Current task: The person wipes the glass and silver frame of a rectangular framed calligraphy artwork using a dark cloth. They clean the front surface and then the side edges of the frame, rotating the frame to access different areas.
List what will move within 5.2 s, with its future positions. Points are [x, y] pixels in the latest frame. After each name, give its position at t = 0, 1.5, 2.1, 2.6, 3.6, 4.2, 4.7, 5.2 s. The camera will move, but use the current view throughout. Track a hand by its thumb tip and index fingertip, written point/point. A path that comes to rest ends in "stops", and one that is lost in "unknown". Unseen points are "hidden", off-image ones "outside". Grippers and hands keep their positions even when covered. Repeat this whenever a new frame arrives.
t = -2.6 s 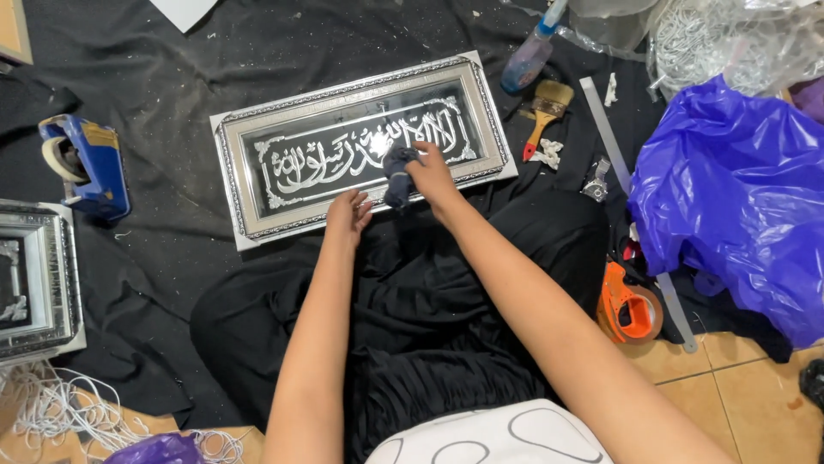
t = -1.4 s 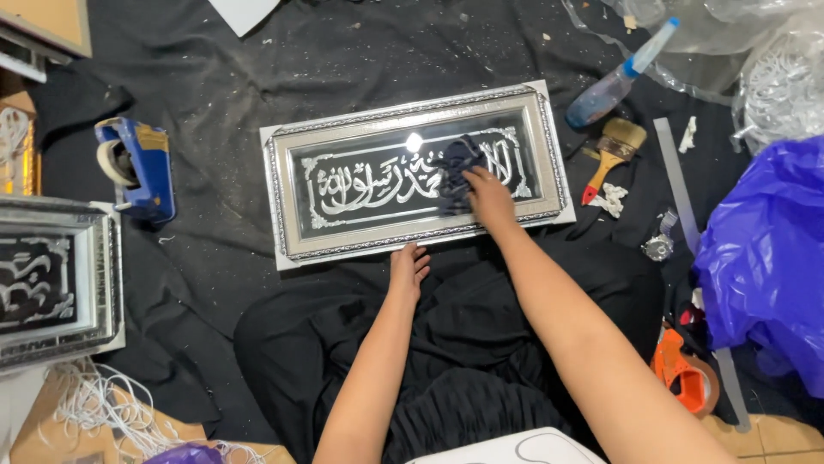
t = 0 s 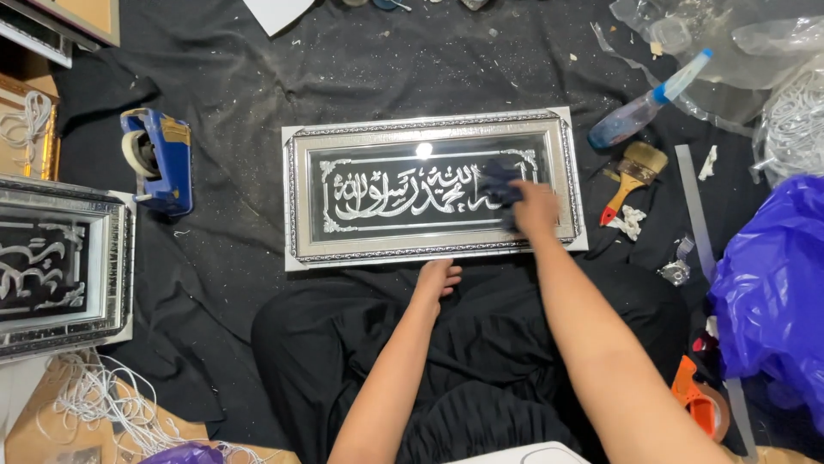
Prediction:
dark navy wiping cloth: [500, 184] [311, 151] [538, 129] [340, 151] [347, 197] [485, 207] [451, 181] [559, 133]
left hand: [451, 258]/[450, 260] [335, 214]/[298, 205] [334, 210]/[299, 204] [319, 202]/[292, 204] [316, 202]/[295, 200] [326, 202]/[306, 198] [343, 210]/[322, 196] [376, 210]/[350, 189]
right hand: [523, 203]/[514, 182] [331, 165]/[321, 153] [546, 149]/[544, 135] [334, 181]/[325, 166] [352, 219]/[342, 207] [514, 209]/[502, 200] [470, 209]/[447, 189] [578, 142]/[583, 118]

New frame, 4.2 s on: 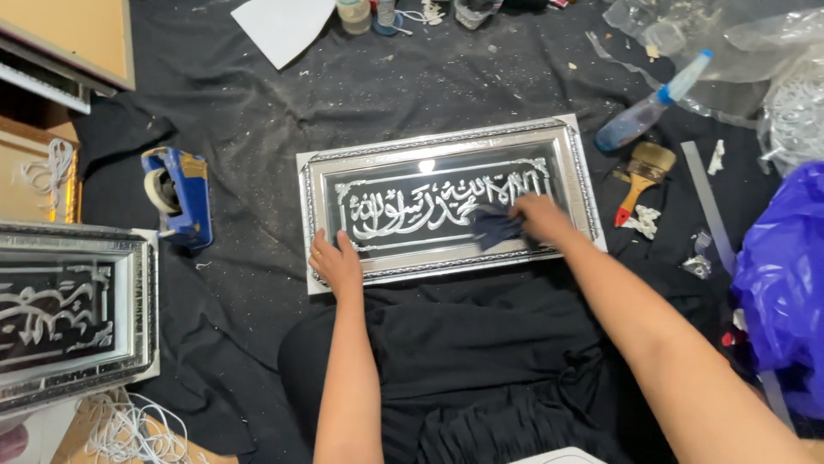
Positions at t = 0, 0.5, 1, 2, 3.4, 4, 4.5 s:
dark navy wiping cloth: [497, 224] [463, 202] [563, 146] [568, 153] [421, 226] [325, 187] [356, 189]
left hand: [342, 233]/[322, 231] [359, 240]/[337, 228] [392, 237]/[364, 219] [390, 243]/[367, 221] [306, 259]/[301, 259] [314, 252]/[304, 257] [307, 251]/[304, 257]
right hand: [526, 224]/[513, 216] [483, 228]/[459, 210] [583, 152]/[585, 129] [576, 151]/[576, 139] [422, 241]/[425, 221] [334, 188]/[326, 178] [360, 194]/[354, 187]

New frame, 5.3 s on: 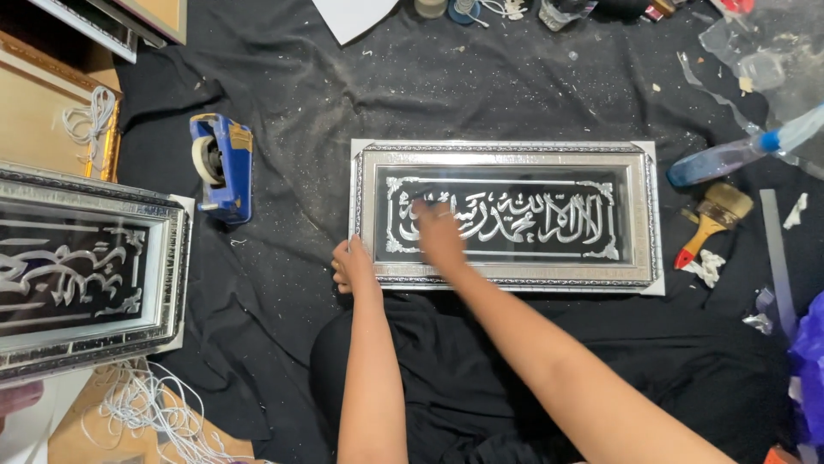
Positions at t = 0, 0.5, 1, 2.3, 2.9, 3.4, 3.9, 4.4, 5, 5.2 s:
silver-framed rectangular calligraphy artwork: [505, 217] [502, 214] [502, 213] [518, 222] [519, 219] [537, 223] [562, 241] [572, 249] [533, 242] [536, 244]
dark navy wiping cloth: [422, 205] [579, 243] [568, 230] [396, 211] [687, 209] [728, 228] [752, 243] [731, 247] [658, 187] [667, 185]
left hand: [354, 236]/[349, 243] [355, 237]/[347, 243] [368, 240]/[345, 243] [339, 238]/[353, 246] [337, 245]/[353, 252] [328, 245]/[339, 250] [326, 233]/[346, 226] [312, 263]/[340, 232] [331, 222]/[316, 244] [329, 229]/[309, 241]
right hand: [414, 202]/[424, 214] [585, 254]/[584, 236] [564, 244]/[571, 232] [395, 221]/[390, 214] [713, 197]/[722, 192] [782, 192]/[775, 193] outside/[794, 188] outside [603, 207]/[613, 189] [616, 210]/[622, 195]

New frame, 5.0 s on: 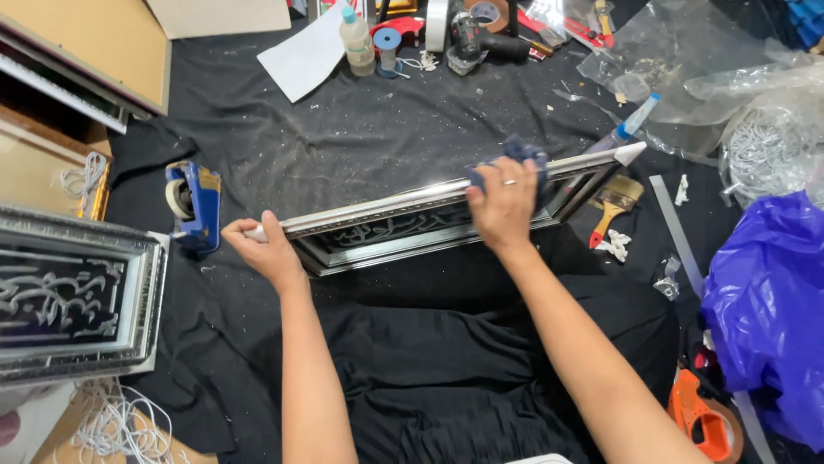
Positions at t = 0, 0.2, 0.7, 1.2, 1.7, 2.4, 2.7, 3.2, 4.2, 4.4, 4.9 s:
silver-framed rectangular calligraphy artwork: [435, 219] [438, 221] [428, 218] [439, 216] [457, 216] [451, 213] [457, 213] [462, 216] [447, 208] [451, 205] [447, 200]
dark navy wiping cloth: [515, 161] [527, 161] [523, 163] [500, 164] [299, 222] [240, 220] [274, 224] [391, 207] [541, 165] [618, 153] [601, 154]
left hand: [264, 213]/[253, 231] [263, 218]/[248, 229] [261, 215]/[250, 224] [265, 214]/[256, 224] [233, 232]/[252, 239] [205, 235]/[239, 219] [208, 241]/[241, 222] [238, 212]/[246, 218] [405, 172]/[397, 187] stops
right hand: [479, 182]/[487, 168] [495, 186]/[499, 175] [492, 186]/[490, 169] [481, 185]/[478, 170] [301, 233]/[288, 221] [239, 238]/[224, 224] [282, 226]/[277, 214] [395, 211]/[386, 197] [520, 181]/[524, 167] [630, 148]/[637, 144] [611, 145]/[619, 148]

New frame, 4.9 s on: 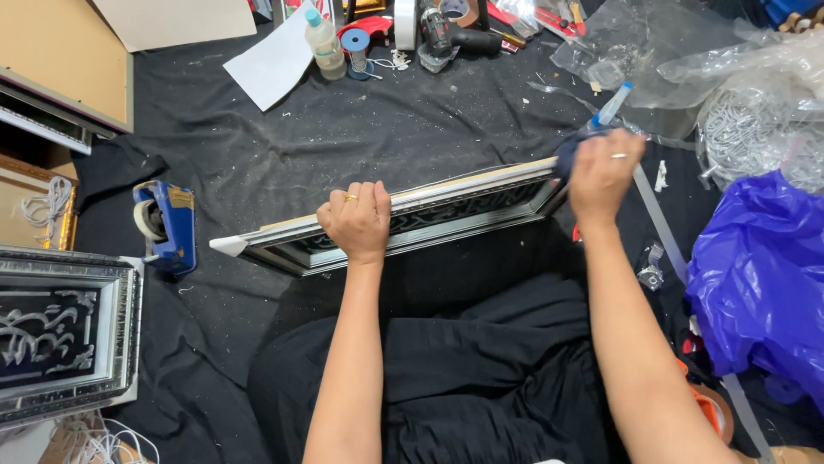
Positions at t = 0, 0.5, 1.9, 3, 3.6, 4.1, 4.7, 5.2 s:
dark navy wiping cloth: [577, 151] [528, 168] [333, 230] [573, 170] [599, 158] [573, 190] [587, 183] [563, 199]
left hand: [379, 185]/[372, 201] [378, 183]/[371, 200] [220, 213]/[193, 206] [467, 147]/[442, 159] [473, 160]/[446, 172] [476, 164]/[449, 172] stops
right hand: [586, 141]/[594, 143] [539, 153]/[551, 152] [330, 225]/[332, 209] [572, 182]/[577, 177] [585, 172]/[597, 160] [571, 195]/[579, 187] [595, 181]/[591, 181] [578, 180]/[564, 187]

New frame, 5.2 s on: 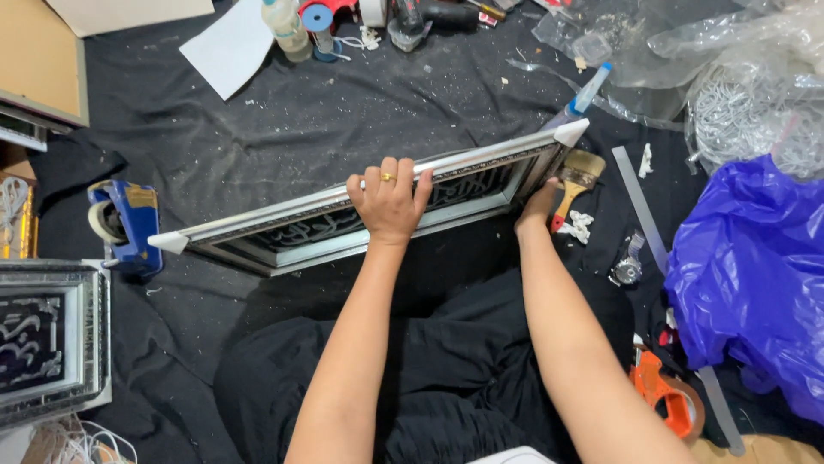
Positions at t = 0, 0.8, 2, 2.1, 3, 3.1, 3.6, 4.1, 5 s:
dark navy wiping cloth: [546, 188] [561, 166] [554, 120] [571, 113] [607, 144] [633, 107] [456, 152] [432, 158] [270, 201]
left hand: [434, 172]/[407, 177] [434, 173]/[408, 178] [437, 176]/[412, 180] [437, 176]/[412, 179] [436, 178]/[412, 181] [434, 177]/[413, 180] [424, 185]/[409, 174] [145, 221]/[143, 217] [157, 214]/[174, 205]
right hand: [561, 168]/[548, 175] [578, 152]/[574, 151] [577, 115]/[577, 118] [603, 106]/[597, 111] [631, 139]/[619, 128] [649, 122]/[651, 105] [461, 163]/[468, 148] [429, 181]/[424, 157] [288, 219]/[275, 203]

